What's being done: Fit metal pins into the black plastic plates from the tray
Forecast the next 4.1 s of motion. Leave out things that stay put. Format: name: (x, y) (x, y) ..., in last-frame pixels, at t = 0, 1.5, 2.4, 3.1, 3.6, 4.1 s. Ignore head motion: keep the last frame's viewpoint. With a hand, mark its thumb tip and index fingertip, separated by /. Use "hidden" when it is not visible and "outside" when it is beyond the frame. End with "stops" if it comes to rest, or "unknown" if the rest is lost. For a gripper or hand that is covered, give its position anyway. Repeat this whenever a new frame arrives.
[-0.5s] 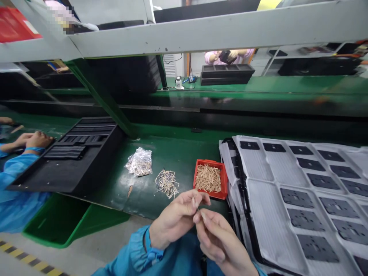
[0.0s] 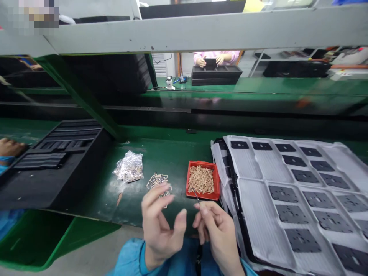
black plastic plate: (291, 214) (307, 208) (238, 220) (245, 228) (248, 228) (255, 240)
small bunch of metal pins: (198, 203) hidden (258, 219) (255, 223) hidden hidden
left hand: (185, 207)/(176, 193) (300, 216)/(287, 210) (238, 223)/(242, 218) (231, 222)/(251, 224) (225, 213)/(233, 225) (231, 213)/(227, 229)
right hand: (201, 205)/(194, 210) outside (250, 219)/(245, 224) (245, 220)/(243, 225) (248, 230)/(257, 225) (273, 246)/(277, 238)

